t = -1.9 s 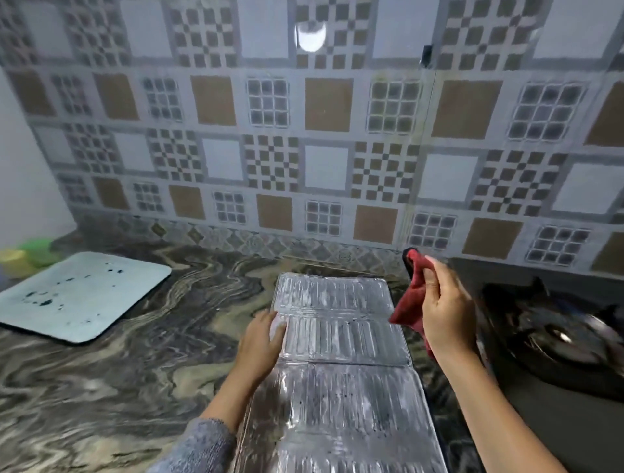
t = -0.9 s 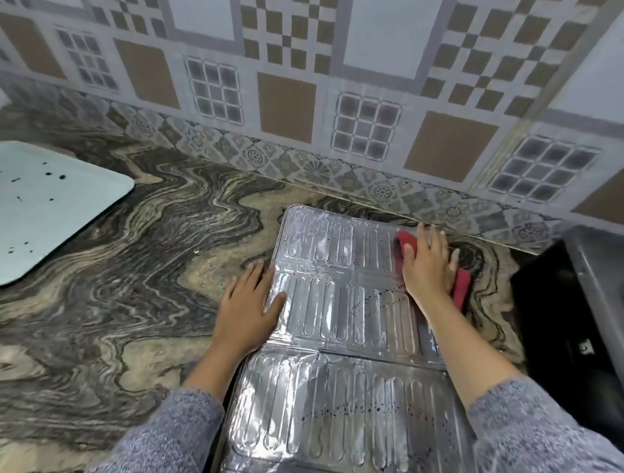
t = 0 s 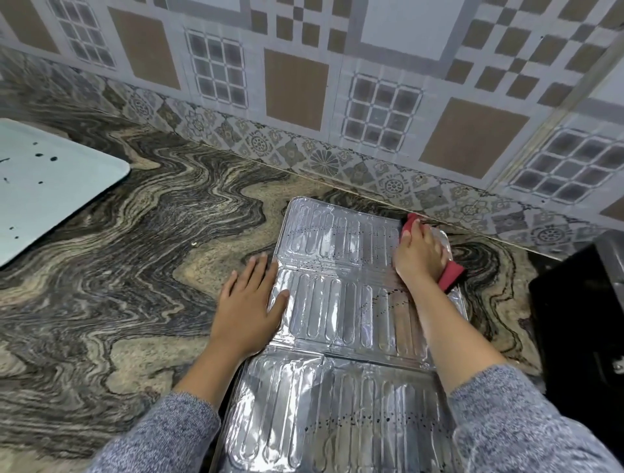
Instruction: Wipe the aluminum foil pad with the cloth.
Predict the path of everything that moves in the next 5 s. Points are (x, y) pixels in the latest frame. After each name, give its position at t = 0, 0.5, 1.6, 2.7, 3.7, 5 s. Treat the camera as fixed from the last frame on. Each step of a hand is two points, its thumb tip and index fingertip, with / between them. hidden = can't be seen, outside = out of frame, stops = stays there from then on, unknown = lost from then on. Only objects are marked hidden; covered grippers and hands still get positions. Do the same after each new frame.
red cloth with black trim: (429, 254) (388, 283) (352, 272) (352, 290) (339, 304) (426, 333)
folding aluminum foil pad: (349, 353) (350, 368) (343, 370) (347, 369) (349, 397) (357, 416)
left hand: (286, 288)/(274, 253) (285, 301)/(273, 265) (282, 327)/(270, 285) (282, 336)/(264, 290) (279, 382)/(265, 322) (284, 397)/(261, 345)
right hand: (408, 233)/(419, 220) (373, 247)/(377, 226) (346, 240)/(360, 224) (331, 269)/(320, 251) (331, 274)/(346, 254) (401, 315)/(416, 294)

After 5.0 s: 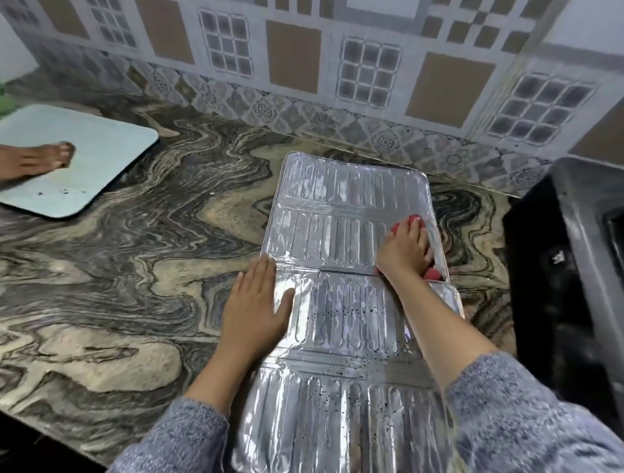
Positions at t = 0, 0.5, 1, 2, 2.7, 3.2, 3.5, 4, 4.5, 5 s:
red cloth with black trim: (414, 249) (368, 246) (308, 227) (417, 237) (442, 218) (434, 344) (433, 342) (412, 331) (397, 337) (298, 329)
folding aluminum foil pad: (351, 302) (339, 305) (335, 289) (338, 293) (347, 298) (341, 302) (345, 307) (349, 312) (351, 322) (348, 316)
left hand: (291, 287)/(271, 253) (273, 302)/(253, 259) (270, 300)/(251, 256) (271, 299)/(251, 257) (273, 299)/(252, 260) (275, 303)/(257, 260) (253, 328)/(242, 285) (256, 370)/(239, 316) (249, 431)/(232, 361) (239, 412)/(230, 357)
right hand: (392, 234)/(407, 217) (343, 229)/(353, 210) (283, 220)/(289, 199) (417, 238)/(415, 221) (463, 183)/(466, 155) (435, 305)/(441, 282) (432, 306)/(440, 279) (393, 300)/(396, 277) (395, 306)/(396, 279) (288, 295)/(293, 269)

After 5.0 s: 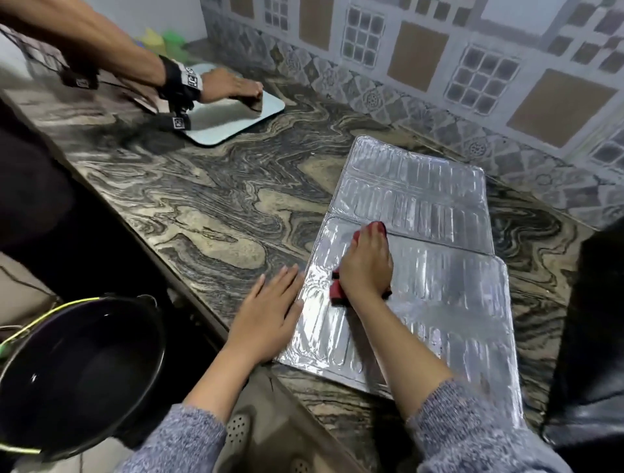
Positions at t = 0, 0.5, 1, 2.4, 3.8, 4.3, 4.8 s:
red cloth with black trim: (356, 271) (368, 288) (437, 350) (306, 363) (369, 376) (326, 354) (339, 409)
folding aluminum foil pad: (409, 258) (445, 263) (432, 265) (287, 291) (310, 319) (295, 318) (302, 323)
left hand: (304, 298)/(304, 263) (302, 300)/(309, 265) (301, 301)/(307, 267) (287, 321)/(298, 290) (286, 322)/(298, 294) stops
right hand: (358, 239)/(366, 223) (349, 265)/(341, 244) (439, 319)/(461, 302) (290, 330)/(301, 299) (378, 348)/(409, 335) (325, 321)/(352, 303) (333, 375)/(341, 340)

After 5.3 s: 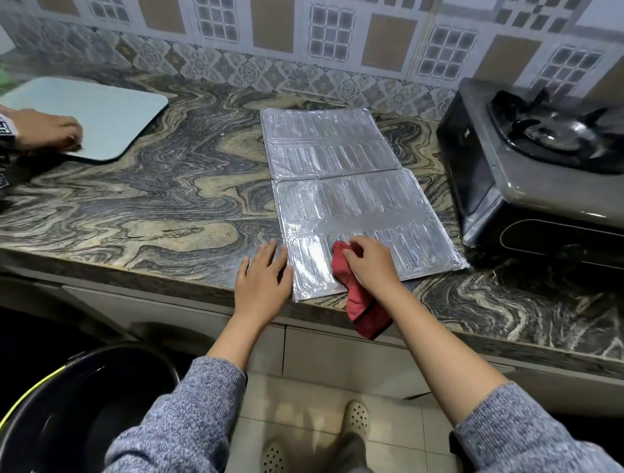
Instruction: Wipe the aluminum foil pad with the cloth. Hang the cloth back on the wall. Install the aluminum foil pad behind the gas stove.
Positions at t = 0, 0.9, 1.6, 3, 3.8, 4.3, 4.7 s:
red cloth with black trim: (361, 293) (354, 234) (428, 136) outside outside outside outside
folding aluminum foil pad: (348, 193) (368, 188) (368, 188) (368, 188) (368, 188) (368, 188) (359, 99)
left hand: (289, 263)/(285, 241) (298, 246)/(290, 230) (412, 89)/(416, 88) outside outside (323, 76)/(316, 77) (304, 188)/(283, 177)
right hand: (346, 248)/(348, 239) (369, 195)/(362, 186) (445, 76)/(440, 66) outside outside (342, 45)/(332, 38) (290, 164)/(270, 159)

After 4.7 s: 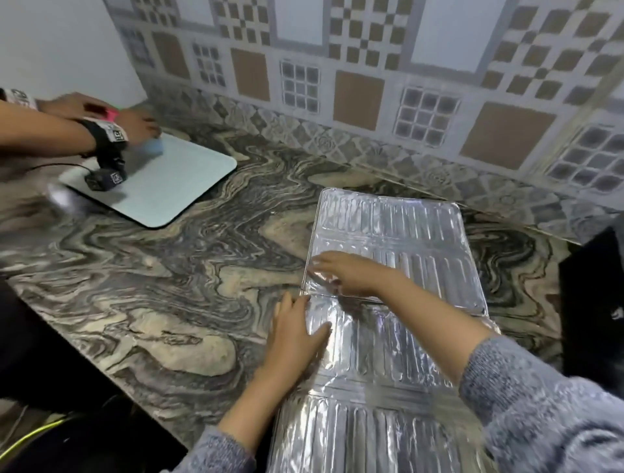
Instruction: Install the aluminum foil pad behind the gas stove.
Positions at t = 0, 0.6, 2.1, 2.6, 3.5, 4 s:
folding aluminum foil pad: (385, 332) (342, 334) hidden hidden hidden hidden
left hand: (331, 320)/(312, 293) (323, 325)/(302, 293) (287, 83)/(286, 136) (245, 94)/(206, 63) (262, 104)/(254, 72) (419, 100)/(427, 59)
right hand: (326, 279)/(306, 263) (315, 274)/(306, 271) (440, 93)/(434, 87) (477, 99)/(449, 84) (555, 35)/(521, 31) outside

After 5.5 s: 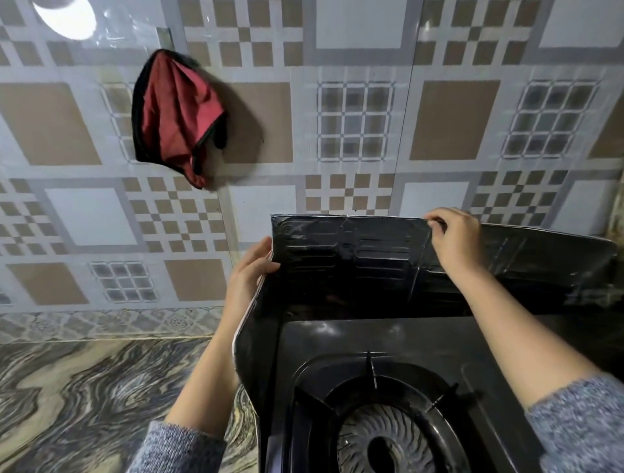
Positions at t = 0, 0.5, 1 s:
folding aluminum foil pad: (409, 268) (393, 264) (396, 265)
left hand: (277, 265)/(277, 237) (268, 266)/(263, 237) (277, 264)/(272, 242)
right hand: (436, 222)/(426, 219) (419, 213)/(412, 212) (419, 216)/(414, 213)

